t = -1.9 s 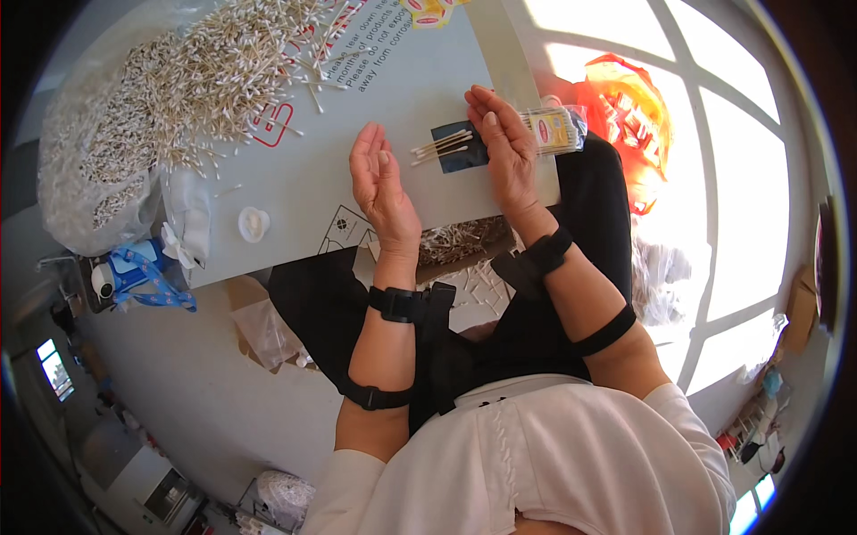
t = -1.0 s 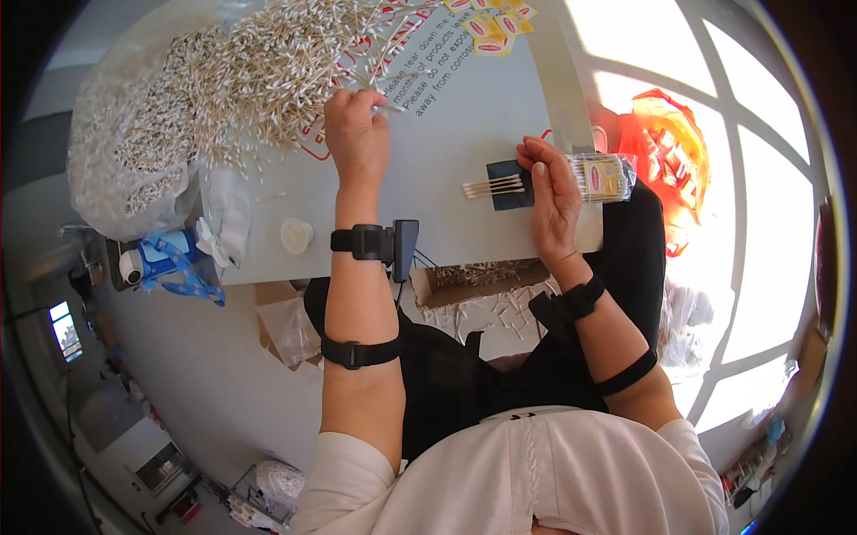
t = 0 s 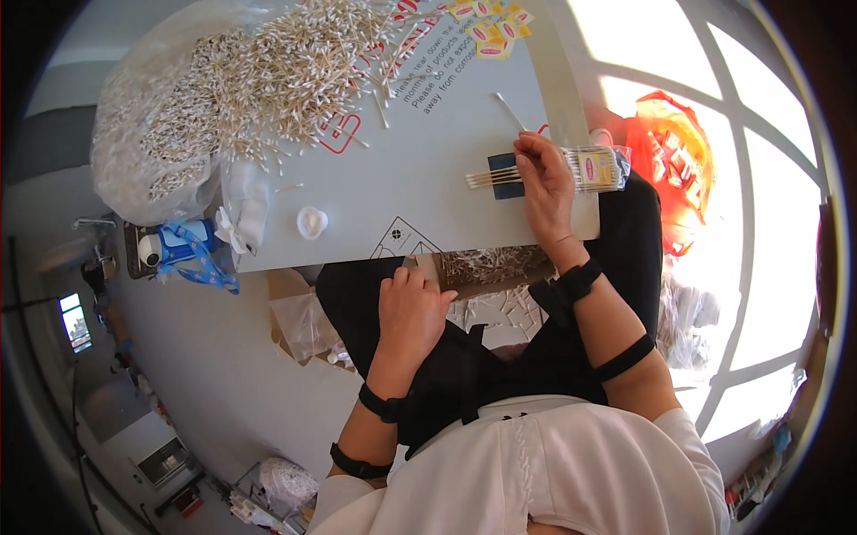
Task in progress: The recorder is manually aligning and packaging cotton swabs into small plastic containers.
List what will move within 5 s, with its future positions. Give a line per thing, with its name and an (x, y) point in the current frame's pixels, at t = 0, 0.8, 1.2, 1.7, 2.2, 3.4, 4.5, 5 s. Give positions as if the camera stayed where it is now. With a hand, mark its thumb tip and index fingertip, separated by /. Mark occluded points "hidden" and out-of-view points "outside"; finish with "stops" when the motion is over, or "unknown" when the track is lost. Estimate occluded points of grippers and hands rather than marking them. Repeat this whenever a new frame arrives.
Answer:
single cotton swab: (510, 112) (490, 149) (482, 161) (478, 168) (481, 169) hidden hidden hidden
single cotton swab: (380, 108) (380, 108) (384, 118) (458, 133) (458, 133) (458, 133) hidden hidden
left hand: (444, 292)/(429, 270) (396, 169)/(388, 170) (385, 140)/(378, 144) (384, 99)/(392, 84) (435, 112)/(432, 105) (444, 128)/(441, 122) (415, 129)/(411, 126) (450, 133)/(441, 131)
right hand: (521, 155)/(522, 141) (515, 145)/(517, 145) (505, 168)/(513, 163) (505, 171)/(514, 169) (504, 173)/(513, 169) (501, 180)/(508, 177) (505, 174)/(515, 173) (504, 174)/(514, 172)

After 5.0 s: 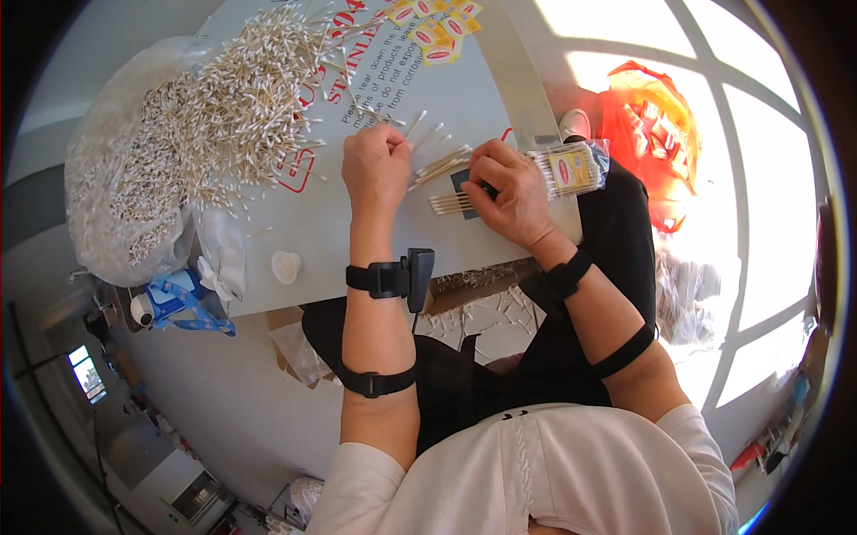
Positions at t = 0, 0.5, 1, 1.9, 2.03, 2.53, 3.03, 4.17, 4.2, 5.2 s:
left hand: (411, 148)/(402, 149) (437, 148)/(434, 146) (436, 218)/(430, 215) (419, 139)/(413, 140) (420, 149)/(418, 146) (376, 156)/(364, 131) (374, 155)/(382, 124) (436, 188)/(437, 183) (435, 187)/(435, 183) (441, 198)/(440, 189)
right hand: (472, 187)/(483, 184) (474, 185)/(482, 182) (477, 177)/(488, 177) (478, 172)/(487, 172) (481, 166)/(488, 166) (482, 133)/(477, 109) (487, 118)/(476, 99) (484, 179)/(482, 177) (485, 179)/(483, 177) (489, 192)/(490, 186)

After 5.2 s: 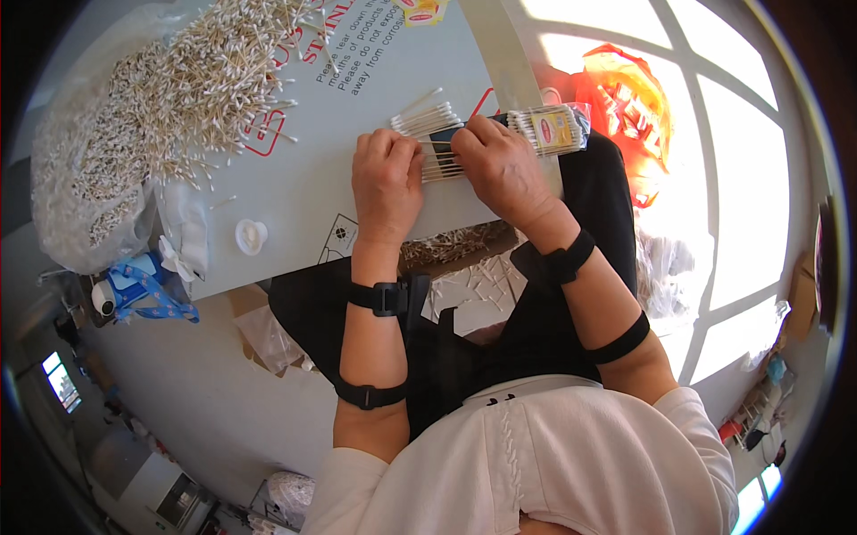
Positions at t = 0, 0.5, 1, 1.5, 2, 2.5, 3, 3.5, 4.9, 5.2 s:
row of cotton swabs: (441, 160) (447, 159) (435, 147) (436, 145) (435, 144) (440, 147) (454, 145) stops
left hand: (416, 160)/(416, 149) (454, 175)/(422, 106) (411, 138)/(370, 107) (363, 138)/(359, 105) (364, 127)/(364, 96) (404, 140)/(365, 99) unknown
right hand: (467, 154)/(468, 146) (492, 125)/(491, 109) (469, 112)/(463, 86) (476, 106)/(463, 82) (477, 103)/(462, 82) (478, 114)/(472, 91) (483, 159)/(483, 157) (479, 162)/(478, 154) (472, 143)/(469, 132) (472, 144)/(467, 131)

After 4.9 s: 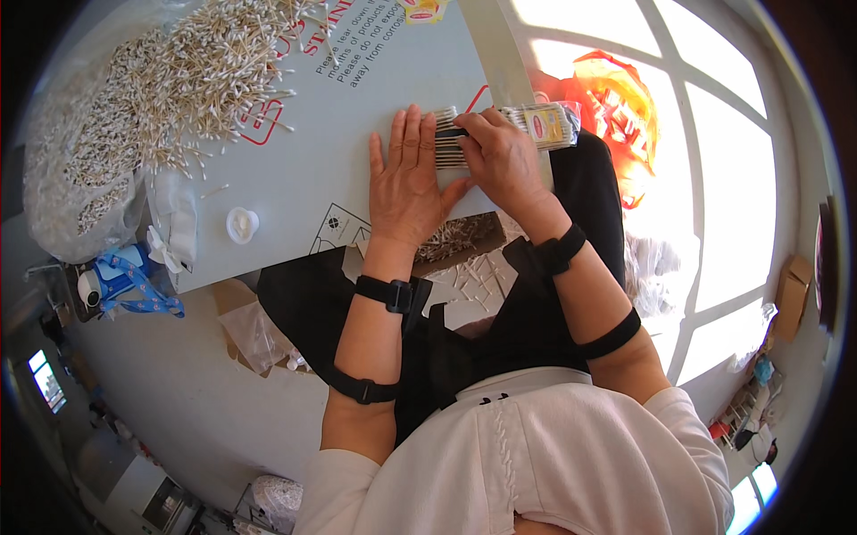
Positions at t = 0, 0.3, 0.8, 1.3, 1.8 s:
single cotton swab: hidden hidden (444, 111) (419, 88) (419, 86)
right hand: (466, 138)/(463, 128) (465, 139)/(461, 126) (459, 119)/(457, 114) (451, 82)/(444, 72) (467, 163)/(453, 126)

